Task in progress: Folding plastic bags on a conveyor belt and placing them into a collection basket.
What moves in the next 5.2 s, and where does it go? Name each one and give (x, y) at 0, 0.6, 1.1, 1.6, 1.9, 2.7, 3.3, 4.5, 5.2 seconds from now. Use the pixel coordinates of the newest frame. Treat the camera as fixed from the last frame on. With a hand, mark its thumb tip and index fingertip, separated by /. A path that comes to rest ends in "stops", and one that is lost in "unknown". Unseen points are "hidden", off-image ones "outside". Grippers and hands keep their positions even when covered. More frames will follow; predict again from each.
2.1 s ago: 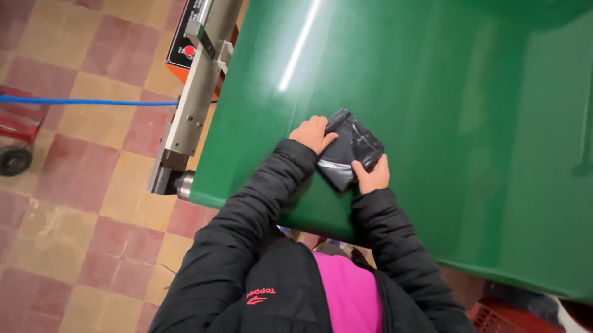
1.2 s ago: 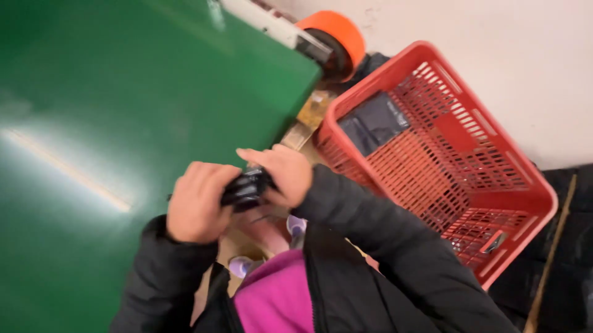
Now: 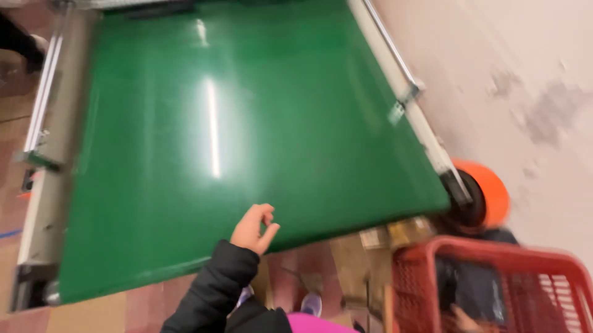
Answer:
black plastic bag: hidden (96, 35) (96, 35) (145, 155) (139, 159) (170, 157) (172, 165) (180, 176) (211, 183)
left hand: (276, 225)/(270, 209) (201, 229)/(192, 233) (210, 249)/(196, 214) (174, 252)/(175, 246) (134, 215)/(134, 205) (133, 160)/(124, 160) (143, 161)/(173, 160) (154, 207)/(154, 203) (177, 169)/(170, 176)
right hand: (408, 240)/(397, 244) (238, 219)/(242, 186) (231, 238)/(225, 195) (237, 230)/(223, 220) (226, 197)/(226, 191) (206, 130)/(205, 118) (189, 137)/(186, 133) (173, 190)/(169, 162) (223, 183)/(215, 189)

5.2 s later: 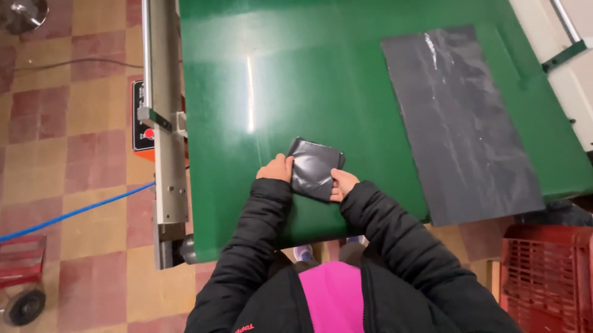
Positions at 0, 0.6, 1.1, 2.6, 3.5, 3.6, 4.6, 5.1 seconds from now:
black plastic bag: (315, 169) (286, 184) (286, 184) (286, 184) (286, 184) (286, 184) (286, 184) (335, 190)
black plastic bag: (459, 125) (454, 128) (457, 134) (441, 143) (444, 154) (445, 153) (452, 162) (343, 163)
left hand: (292, 157)/(281, 164) (430, 227)/(452, 201) (469, 156)/(464, 153) (380, 126)/(383, 129) (404, 179)/(410, 167) (405, 180)/(401, 178) (444, 143)/(433, 143) (325, 151)/(311, 151)
right hand: (333, 171)/(321, 175) (439, 244)/(430, 235) (533, 184)/(525, 171) (493, 158)/(488, 150) (448, 173)/(455, 141) (427, 189)/(428, 159) (460, 176)/(466, 179) (356, 171)/(360, 153)

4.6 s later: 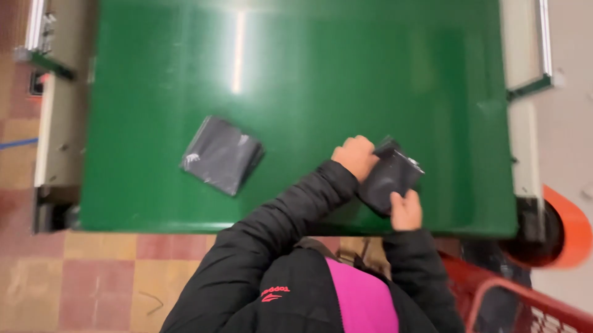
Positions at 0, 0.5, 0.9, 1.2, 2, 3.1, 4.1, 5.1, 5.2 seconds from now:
black plastic bag: (221, 154) (269, 171) (273, 161) (299, 161) (464, 284) hidden hidden hidden hidden
black plastic bag: (390, 178) (274, 147) (275, 151) (316, 171) (476, 287) hidden hidden hidden hidden
black plastic bag: hidden hidden hidden hidden hidden (196, 120) (230, 128) (225, 150) (222, 150)
left hand: (377, 157)/(367, 154) (241, 130)/(229, 125) (254, 135)/(239, 126) (319, 184)/(323, 171) (356, 231)/(358, 225) (200, 225)/(189, 185) (177, 139)/(173, 141) (171, 117)/(189, 122) (172, 124)/(178, 118)
right hand: (393, 194)/(399, 199) (270, 161)/(283, 142) (265, 160)/(291, 139) (326, 202)/(362, 166) (504, 318)/(516, 323) (238, 231)/(233, 197) (270, 84)/(275, 78) (251, 177)/(242, 168) (247, 179)/(241, 170)

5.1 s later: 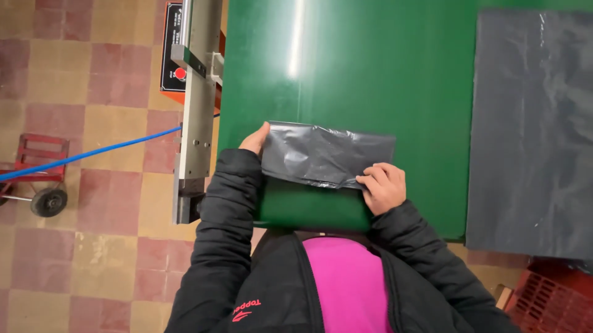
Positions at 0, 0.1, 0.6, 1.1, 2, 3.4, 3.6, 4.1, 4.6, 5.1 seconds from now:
black plastic bag: (328, 155) (329, 156) (317, 152) (329, 160) (348, 149) stops
black plastic bag: (533, 131) (533, 131) (533, 131) (533, 131) (565, 123) (504, 103) (518, 116) (536, 138) (521, 157) (545, 164)
left hand: (265, 122)/(277, 124) (269, 130)/(269, 122) (296, 166)/(281, 128) (309, 166)/(305, 174) (461, 229)/(498, 209) (510, 101)/(502, 90) (433, 84)/(460, 88) (470, 167)/(480, 144) (487, 161)/(481, 161) (530, 143)/(517, 138)
right hand: (366, 184)/(360, 176) (364, 187)/(360, 178) (338, 153)/(359, 121) (321, 200)/(314, 185) (453, 244)/(439, 240) (539, 65)/(543, 54) (589, 107)/(592, 98) (557, 171)/(559, 163) (495, 190)/(490, 183) (528, 189)/(521, 177)

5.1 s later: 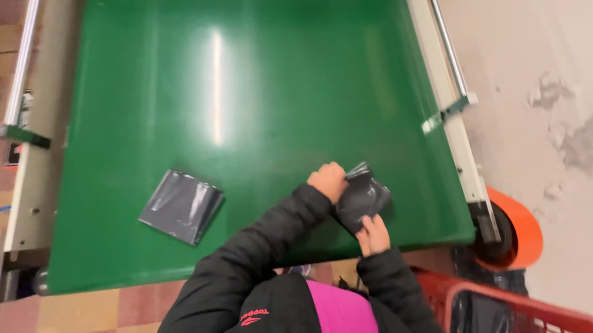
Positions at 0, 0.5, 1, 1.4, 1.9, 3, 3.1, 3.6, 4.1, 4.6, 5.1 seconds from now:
black plastic bag: (182, 206) (182, 206) (203, 212) (194, 219) outside (429, 293) (428, 296) (445, 315) hidden hidden hidden
black plastic bag: (362, 197) (210, 185) (201, 201) (198, 215) outside (432, 293) (430, 295) (446, 313) hidden hidden hidden
black plastic bag: hidden hidden hidden hidden hidden hidden hidden (121, 47) (121, 47) (75, 179) (115, 175)
left hand: (347, 181)/(337, 179) (186, 188)/(174, 180) (190, 188)/(173, 185) (197, 198)/(190, 189) outside (399, 327)/(402, 299) (402, 326)/(405, 298) (365, 329)/(373, 310) (181, 285)/(167, 255) (105, 266)/(111, 258) (60, 179)/(66, 176)
right hand: (364, 220)/(360, 210) (241, 202)/(245, 181) (222, 209)/(238, 196) (208, 217)/(225, 180) outside/(462, 332) (405, 282)/(417, 270) (403, 281)/(415, 268) (479, 318)/(483, 309) (181, 284)/(181, 259) (153, 271)/(145, 257) (171, 183)/(171, 175)

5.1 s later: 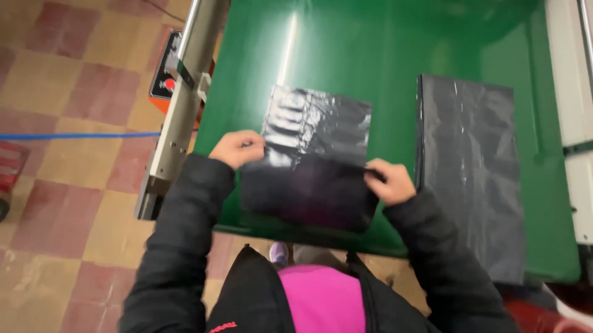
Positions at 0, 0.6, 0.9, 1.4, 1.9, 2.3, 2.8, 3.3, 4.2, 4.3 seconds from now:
black plastic bag: (313, 157) (320, 152) (319, 147) (313, 171) (318, 173) (311, 175) (324, 176) (305, 175) stops
black plastic bag: (471, 176) (471, 176) (471, 176) (471, 176) (471, 176) (471, 176) (471, 176) (450, 170) (416, 162) (418, 162)
left hand: (261, 149)/(262, 148) (276, 125)/(266, 125) (324, 150)/(324, 132) (255, 146)/(262, 144) (303, 177)/(295, 145) (280, 199)/(276, 195) (305, 165)/(293, 165) (417, 247)/(446, 240) (408, 108)/(402, 107) (401, 111)/(393, 108)
right hand: (366, 176)/(365, 169) (349, 121)/(354, 107) (348, 120)/(346, 106) (343, 201)/(338, 190) (327, 180)/(345, 154) (294, 211)/(292, 183) (337, 194)/(329, 187) (415, 279)/(412, 270) (485, 131)/(492, 123) (489, 122)/(501, 111)

